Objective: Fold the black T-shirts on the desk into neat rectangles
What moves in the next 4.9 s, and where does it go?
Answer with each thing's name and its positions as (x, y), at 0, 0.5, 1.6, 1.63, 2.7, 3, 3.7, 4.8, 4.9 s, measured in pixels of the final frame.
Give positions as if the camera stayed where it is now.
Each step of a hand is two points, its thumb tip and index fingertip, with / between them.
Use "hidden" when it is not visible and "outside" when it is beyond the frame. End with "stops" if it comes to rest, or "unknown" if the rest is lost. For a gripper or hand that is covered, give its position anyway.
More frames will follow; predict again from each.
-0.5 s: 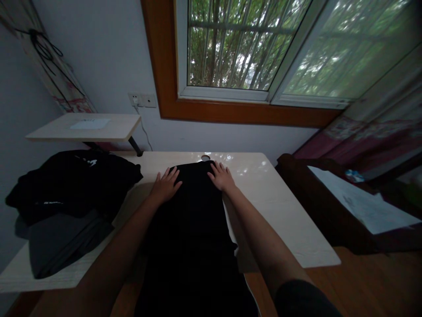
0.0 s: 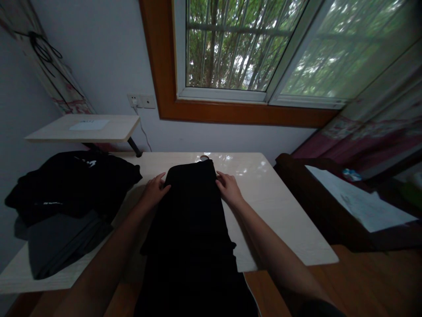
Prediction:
plain black garment: (191, 211) (190, 211) (191, 202) (191, 202) (191, 203) (191, 204) (192, 206) stops
left hand: (169, 185)/(166, 173) (174, 187)/(174, 175) (172, 176)/(173, 161) (172, 176)/(174, 161) (171, 177)/(175, 165) (171, 176)/(174, 165) (169, 185)/(168, 172) (168, 193)/(165, 174) (169, 190)/(165, 172)
right hand: (217, 181)/(216, 172) (212, 184)/(209, 177) (209, 168)/(197, 155) (208, 168)/(194, 156) (206, 167)/(203, 157) (212, 168)/(213, 160) (215, 181)/(211, 181) (215, 191)/(213, 191) (214, 188)/(213, 188)

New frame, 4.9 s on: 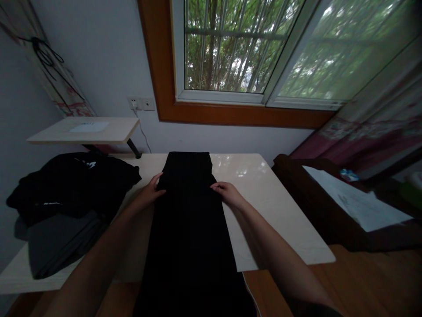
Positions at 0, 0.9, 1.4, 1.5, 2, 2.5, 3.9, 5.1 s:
left hand: (167, 191)/(164, 173) (162, 209)/(167, 187) (159, 195)/(162, 186) (160, 189)/(163, 183) (165, 183)/(167, 176) (166, 175)/(168, 167) (174, 215)/(178, 200) (156, 226)/(168, 212)
right hand: (212, 188)/(211, 189) (219, 210)/(216, 203) (221, 194)/(217, 190) (218, 189)/(215, 182) (212, 182)/(209, 175) (211, 173)/(211, 167) (213, 206)/(210, 191) (225, 224)/(217, 213)

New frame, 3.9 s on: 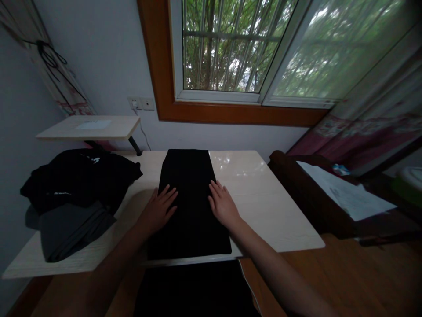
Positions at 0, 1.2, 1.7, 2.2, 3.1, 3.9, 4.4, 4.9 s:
left hand: (174, 207)/(178, 193) (157, 217)/(169, 204) (157, 217)/(168, 214) (149, 203)/(155, 200) (164, 218)/(164, 192) (160, 198)/(165, 187) (167, 186)/(165, 183) (160, 184)/(159, 185)
right hand: (211, 198)/(208, 185) (223, 215)/(215, 204) (223, 217)/(217, 215) (229, 191)/(226, 197) (225, 232)/(217, 224) (224, 192)/(218, 191) (218, 186)/(216, 180) (217, 186)/(217, 175)

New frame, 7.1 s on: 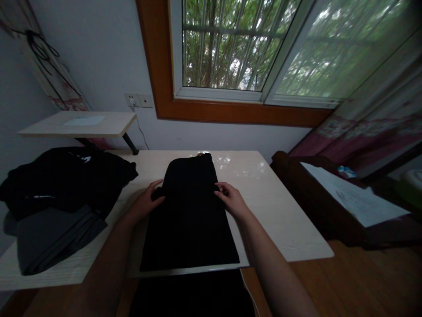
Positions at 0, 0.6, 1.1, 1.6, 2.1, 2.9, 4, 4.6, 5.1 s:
plain black garment: (189, 213) (189, 213) (190, 212) (189, 211) (189, 211) (190, 209) (189, 215) (191, 190) (190, 194)
left hand: (165, 197)/(163, 180) (164, 194)/(165, 185) (166, 185)/(170, 180) (163, 184)/(164, 177) (164, 194)/(164, 180) (167, 195)/(167, 176) (163, 200)/(166, 182) (160, 157)/(152, 145) (169, 177)/(162, 164)
right hand: (217, 193)/(215, 185) (217, 182)/(215, 176) (211, 173)/(209, 170) (217, 173)/(214, 171) (215, 195)/(214, 182) (216, 194)/(215, 177) (219, 206)/(215, 199) (225, 162)/(223, 151) (214, 173)/(213, 164)

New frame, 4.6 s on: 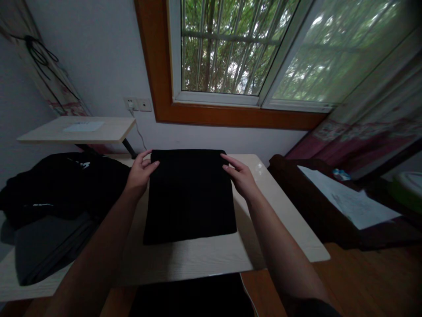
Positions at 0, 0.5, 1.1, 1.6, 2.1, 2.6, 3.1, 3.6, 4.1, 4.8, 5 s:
plain black garment: (190, 195) (189, 198) (189, 200) (190, 201) (190, 202) (190, 209) stops
left hand: (159, 162)/(151, 151) (168, 181)/(161, 168) (163, 183)/(155, 172) (155, 231)/(156, 205) (149, 231)/(151, 210) (152, 242)/(162, 225) (181, 210)/(186, 198) (177, 214)/(177, 198) (159, 222)/(163, 205) (141, 237)/(159, 221) (148, 250)/(161, 223)
right hand: (224, 167)/(221, 156) (213, 177)/(211, 168) (214, 174)/(215, 163) (226, 219)/(219, 206) (232, 218)/(227, 211) (231, 232)/(229, 228) (200, 202)/(198, 189) (196, 212)/(197, 195) (215, 216)/(213, 200) (231, 227)/(222, 214) (230, 232)/(221, 217)

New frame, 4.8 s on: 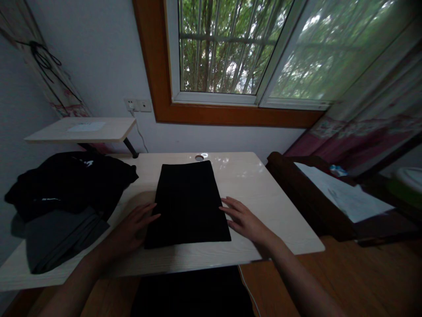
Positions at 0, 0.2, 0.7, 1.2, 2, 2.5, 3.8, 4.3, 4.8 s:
plain black garment: (188, 204) (188, 204) (188, 204) (188, 204) (186, 193) (187, 198) (187, 192) stops
left hand: (143, 231)/(159, 215) (149, 244)/(161, 218) (149, 236)/(165, 222) (145, 235)/(157, 223) (156, 181)/(153, 178) (159, 196)/(153, 182) (183, 188)/(185, 177) (172, 185)/(172, 176) (155, 185)/(158, 177)
right hand: (229, 221)/(220, 208) (228, 225)/(219, 212) (226, 237)/(217, 220) (234, 226)/(225, 222) (209, 174)/(210, 169) (213, 194)/(216, 178) (188, 186)/(187, 175) (204, 184)/(205, 173) (215, 186)/(214, 177)

